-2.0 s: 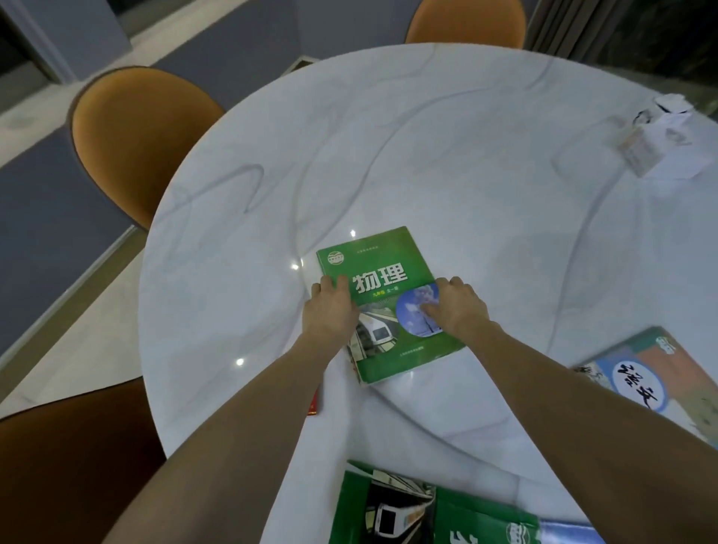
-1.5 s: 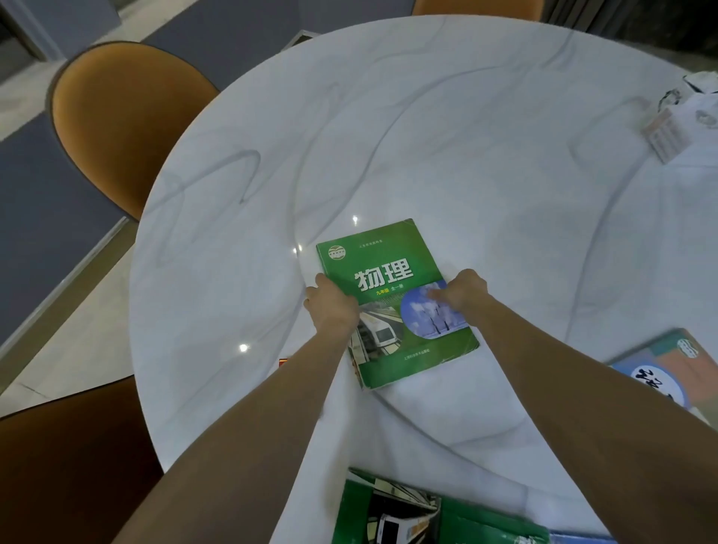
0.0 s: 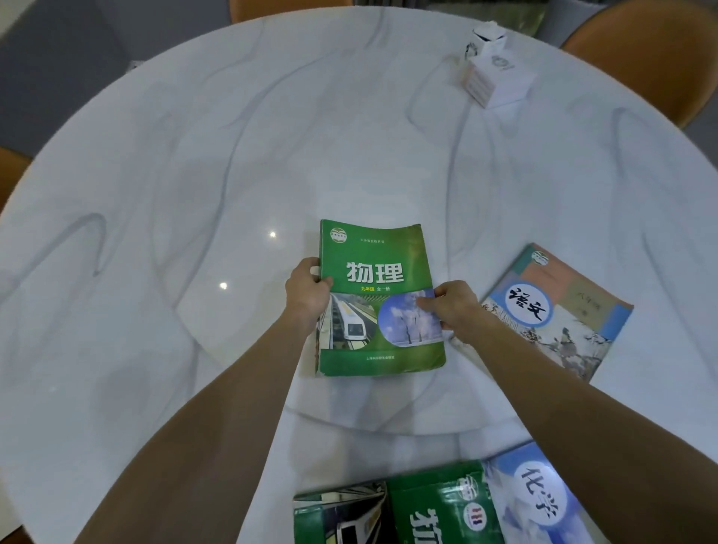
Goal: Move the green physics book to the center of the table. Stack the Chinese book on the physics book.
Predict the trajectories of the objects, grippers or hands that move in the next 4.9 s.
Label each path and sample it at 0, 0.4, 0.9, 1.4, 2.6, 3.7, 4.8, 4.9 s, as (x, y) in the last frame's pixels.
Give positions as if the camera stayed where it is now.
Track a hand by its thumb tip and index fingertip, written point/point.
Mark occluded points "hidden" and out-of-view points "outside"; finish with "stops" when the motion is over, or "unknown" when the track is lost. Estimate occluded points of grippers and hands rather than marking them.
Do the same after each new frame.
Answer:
light green physics book: (379, 297) (378, 307) (372, 311) (372, 311) (372, 311) (372, 311) hidden hidden
Chinese textbook with painted cover: (552, 322) (552, 322) (552, 322) (552, 322) (556, 342) (424, 294) (377, 306) (377, 306)
left hand: (326, 281)/(321, 264) (327, 291)/(323, 280) (333, 287)/(328, 283) (421, 287)/(420, 277) (503, 306)/(496, 306) (370, 281)/(360, 276) (327, 304)/(318, 307) (328, 305)/(319, 305)
right hand: (416, 302)/(423, 308) (410, 308)/(431, 318) (435, 301)/(444, 303) (515, 311)/(517, 301) (605, 367)/(606, 364) (480, 283)/(479, 272) (425, 300)/(430, 317) (427, 301)/(432, 320)

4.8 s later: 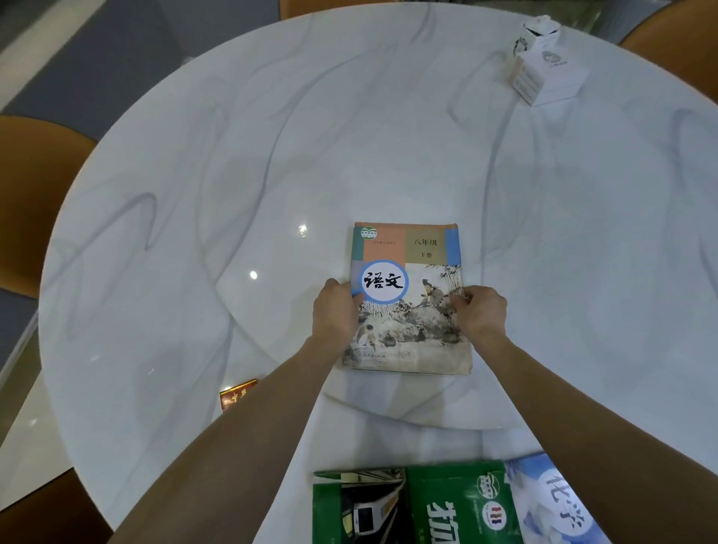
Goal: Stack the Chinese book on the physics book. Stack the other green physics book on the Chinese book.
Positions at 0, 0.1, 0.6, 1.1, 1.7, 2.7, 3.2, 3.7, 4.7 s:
dark green physics book: (413, 516) (413, 516) (413, 516) (413, 516) (413, 516) (402, 516) (400, 517) (425, 483) (409, 340)
left hand: (358, 291)/(349, 294) (359, 291)/(350, 292) (357, 296)/(348, 297) (384, 308)/(381, 290) (501, 405)/(498, 381) (470, 501)/(453, 458) (456, 496)/(449, 482) (442, 442)/(437, 442) (367, 299)/(358, 295)
right hand: (457, 295)/(460, 312) (458, 296)/(462, 315) (457, 295)/(465, 312) (478, 317)/(482, 313) (588, 466)/(589, 462) outside outside outside (485, 315)/(472, 314)

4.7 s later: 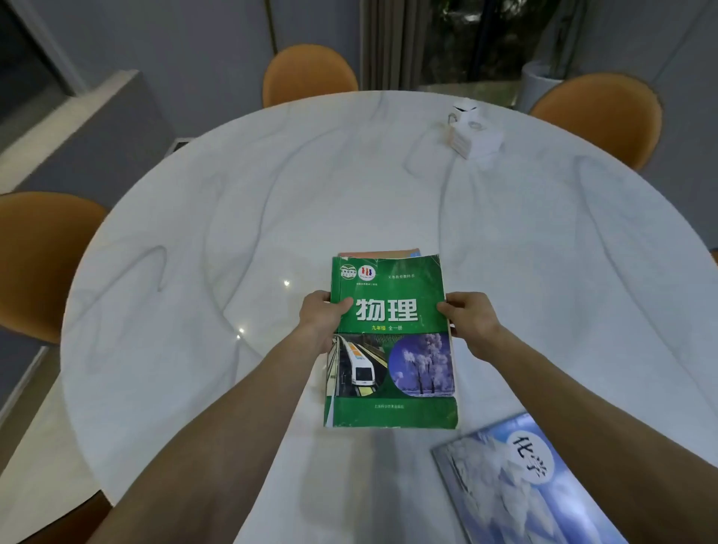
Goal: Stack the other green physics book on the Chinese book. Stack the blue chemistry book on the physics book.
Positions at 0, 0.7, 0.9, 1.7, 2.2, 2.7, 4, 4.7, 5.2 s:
dark green physics book: (389, 339) (382, 298) (385, 299) (387, 304) (387, 305) (382, 302) stops
blue chemistry book: (525, 490) (525, 490) (525, 490) (525, 490) (525, 490) (525, 490) (525, 490) (523, 486) (531, 450)
left hand: (352, 300)/(345, 301) (350, 270)/(345, 274) (353, 269)/(346, 274) (345, 281)/(339, 283) (344, 284)/(340, 286) (353, 272)/(350, 272) (510, 433)/(505, 421) (502, 436)/(505, 433) (497, 413)/(506, 406)
right hand: (443, 306)/(434, 308) (421, 271)/(420, 270) (421, 271)/(420, 271) (432, 278)/(429, 283) (433, 281)/(430, 286) (435, 279)/(438, 283) (601, 530)/(607, 525) outside (595, 516)/(610, 520)

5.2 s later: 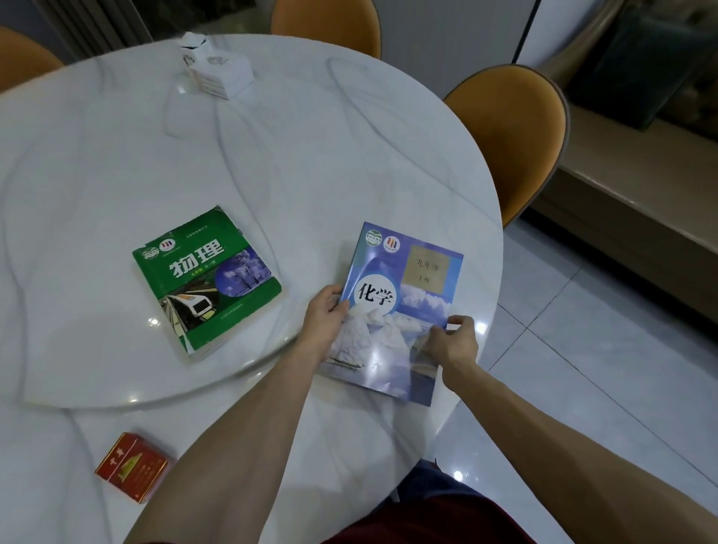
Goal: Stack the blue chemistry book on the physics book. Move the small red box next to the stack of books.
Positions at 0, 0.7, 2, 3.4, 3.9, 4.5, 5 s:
blue chemistry book: (392, 313) (289, 246) (219, 275) (211, 271) stops
small red box: (132, 467) (132, 467) (132, 467) (132, 467) (132, 467) (144, 457) (127, 445)
left hand: (344, 303)/(349, 293) (222, 259)/(221, 251) (164, 300)/(164, 301) (104, 362)/(98, 350) (78, 479)/(44, 457) (163, 476)/(106, 450) (142, 469)/(96, 443)
right hand: (437, 325)/(447, 321) (326, 225)/(330, 216) (249, 242)/(252, 246) (178, 287)/(183, 280) (114, 418)/(118, 409) (138, 455)/(151, 442) (135, 441)/(130, 434)

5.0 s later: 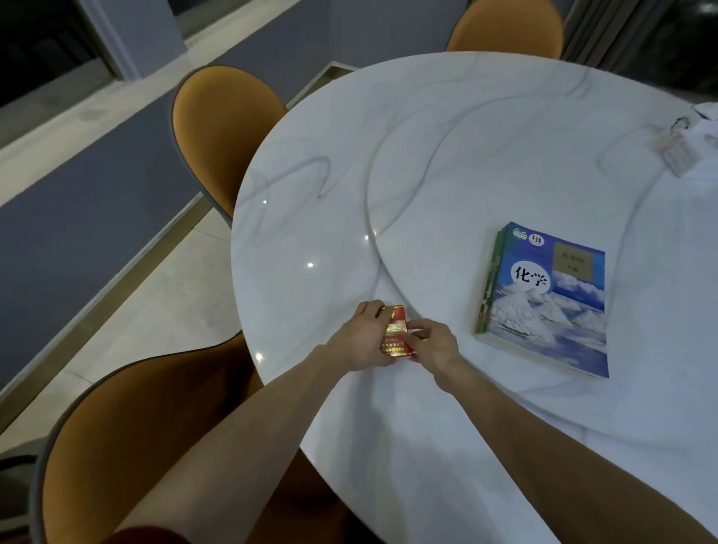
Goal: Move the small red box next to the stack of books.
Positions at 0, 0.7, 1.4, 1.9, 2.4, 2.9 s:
small red box: (396, 331) (556, 328) outside outside stops
left hand: (399, 359)/(391, 312) (585, 368)/(576, 307) outside outside outside outside
right hand: (408, 338)/(405, 328) (588, 342)/(582, 334) outside outside outside outside

